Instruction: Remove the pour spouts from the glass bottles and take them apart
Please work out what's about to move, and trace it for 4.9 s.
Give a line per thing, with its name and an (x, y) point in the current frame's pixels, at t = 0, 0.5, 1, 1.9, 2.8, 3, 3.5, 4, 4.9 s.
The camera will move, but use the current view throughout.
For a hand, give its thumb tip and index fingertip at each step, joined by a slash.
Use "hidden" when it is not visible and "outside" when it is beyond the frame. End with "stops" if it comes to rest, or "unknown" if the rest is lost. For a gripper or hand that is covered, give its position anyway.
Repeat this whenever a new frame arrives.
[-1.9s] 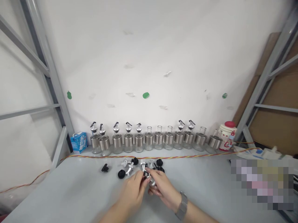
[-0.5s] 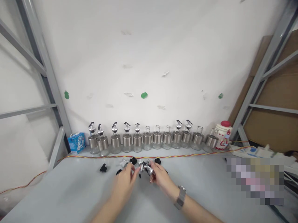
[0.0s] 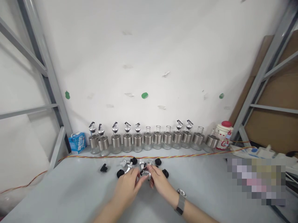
silver pour spout: (147, 174) (149, 171) (153, 165) (148, 172) (147, 179) (146, 182) (147, 181) (147, 183) (146, 179)
black spout lever: (142, 172) (145, 172) (149, 171) hidden hidden hidden hidden hidden hidden
left hand: (145, 176)/(140, 180) (141, 172)/(139, 179) (137, 169)/(135, 177) (142, 173)/(141, 181) (142, 175)/(140, 178) (141, 175)/(140, 180) (143, 175)/(142, 181) (142, 176)/(146, 182) (143, 171)/(145, 181)
right hand: (148, 165)/(144, 171) (151, 160)/(149, 168) (156, 157)/(153, 164) (149, 168)/(146, 168) (147, 184)/(145, 179) (147, 185)/(144, 180) (148, 182)/(146, 179) (148, 182)/(145, 182) (148, 179)/(145, 180)

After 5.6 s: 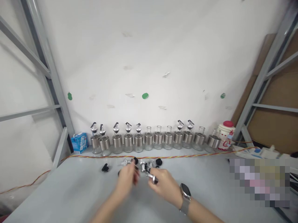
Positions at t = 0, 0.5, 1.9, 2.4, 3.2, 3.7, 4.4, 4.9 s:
steel-sleeved glass bottle: (178, 139) (178, 139) (178, 139) (178, 139) (178, 139) (178, 139) (176, 141) (145, 167)
silver pour spout: (152, 178) (156, 171) (147, 171) (148, 172) (148, 172) (148, 172) (148, 172) hidden
silver pour spout: (180, 126) (180, 126) (180, 126) (180, 126) (180, 126) (180, 125) (193, 127) (162, 150)
black spout lever: hidden (138, 171) (137, 174) (143, 176) hidden hidden hidden hidden
left hand: (136, 160)/(138, 178) (141, 163)/(139, 175) (139, 163)/(139, 172) (144, 169)/(141, 173) (144, 168)/(143, 172) (141, 165)/(141, 170) (142, 173)/(142, 161) (137, 176)/(139, 158)
right hand: (153, 178)/(150, 180) (156, 176)/(155, 171) (153, 179)/(151, 176) (153, 177)/(150, 177) (180, 136)/(183, 129) (178, 130)/(181, 130) (184, 134)/(188, 133) (155, 153)/(155, 155)

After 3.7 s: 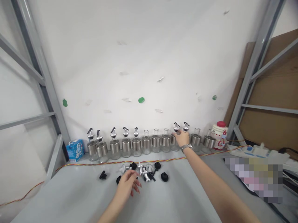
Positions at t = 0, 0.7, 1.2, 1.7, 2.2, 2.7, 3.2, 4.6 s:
steel-sleeved glass bottle: (175, 141) (173, 144) (143, 172) (145, 175) (146, 179) (144, 174) (146, 190) (136, 171)
silver pour spout: (176, 128) (188, 129) (159, 154) (164, 161) (167, 160) (164, 161) (167, 158) (146, 173)
black rubber stopper: hidden hidden (153, 160) (158, 166) (159, 167) (157, 166) (161, 166) hidden
left hand: (140, 170)/(139, 175) (141, 178)/(141, 166) (136, 182)/(137, 163) (134, 184)/(142, 165) (140, 190)/(143, 168) (131, 184)/(141, 165) (142, 199)/(146, 189) (133, 172)/(142, 170)
right hand: (174, 132)/(177, 132) (180, 137)/(184, 136) (153, 157)/(152, 159) (157, 155)/(166, 164) (158, 159)/(164, 163) (157, 156)/(163, 167) (163, 160)/(165, 160) (145, 184)/(143, 179)

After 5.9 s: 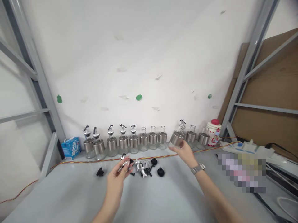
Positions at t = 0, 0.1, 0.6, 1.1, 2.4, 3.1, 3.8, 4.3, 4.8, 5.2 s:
silver pour spout: (126, 162) (128, 163) (128, 161) (130, 163) (143, 175) (143, 182) (145, 173) (143, 173) (142, 171) (142, 171)
black rubber stopper: (131, 162) (132, 164) (124, 168) (126, 170) (140, 178) (138, 187) (142, 175) (141, 176) (140, 174) (137, 173)
left hand: (129, 163)/(128, 157) (130, 163)/(127, 155) (131, 163)/(127, 157) (134, 166)/(131, 159) (141, 181)/(142, 178) (143, 191)/(142, 196) (142, 179)/(142, 178) (142, 174)/(142, 182) (141, 170)/(139, 180) (139, 173)/(140, 178)
right hand: (170, 147)/(175, 142) (173, 148)/(177, 143) (170, 146)/(176, 144) (169, 142)/(169, 147) (143, 168)/(147, 177) (143, 178)/(150, 185) (146, 164)/(153, 180) (146, 164)/(149, 180) (145, 167)/(146, 177) (146, 166)/(145, 179)

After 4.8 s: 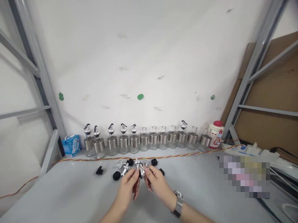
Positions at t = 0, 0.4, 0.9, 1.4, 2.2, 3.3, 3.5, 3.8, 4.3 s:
left hand: (140, 170)/(138, 180) (138, 173)/(140, 178) (138, 171)/(140, 177) (138, 167)/(139, 174) (137, 171)/(139, 178) (135, 168)/(136, 178) (135, 172)/(137, 174) (139, 178)/(141, 173) (140, 176)/(143, 175)
right hand: (144, 167)/(146, 177) (145, 166)/(145, 179) (145, 166)/(147, 182) (143, 173)/(146, 182) (145, 166)/(142, 177) (142, 173)/(144, 179) (148, 162)/(144, 181) (147, 165)/(150, 182) (147, 163)/(148, 176)

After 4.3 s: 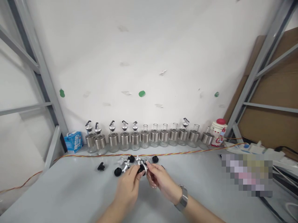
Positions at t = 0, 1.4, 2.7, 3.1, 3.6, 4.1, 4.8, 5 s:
black rubber stopper: (141, 168) (140, 171) (139, 169) (142, 167) (140, 167) (137, 170) (132, 174) (135, 176)
left hand: (141, 173)/(144, 171) (139, 173)/(141, 171) (136, 160)/(136, 180) (140, 167)/(141, 171) (139, 165)/(139, 172) (137, 165)/(135, 175) (139, 170)/(134, 170) (143, 175)/(141, 165)
right hand: (148, 160)/(149, 173) (147, 160)/(146, 178) (148, 167)/(150, 172) (149, 160)/(150, 168) (147, 162)/(148, 170) (152, 158)/(151, 164) (150, 158)/(153, 167) (148, 160)/(151, 169)

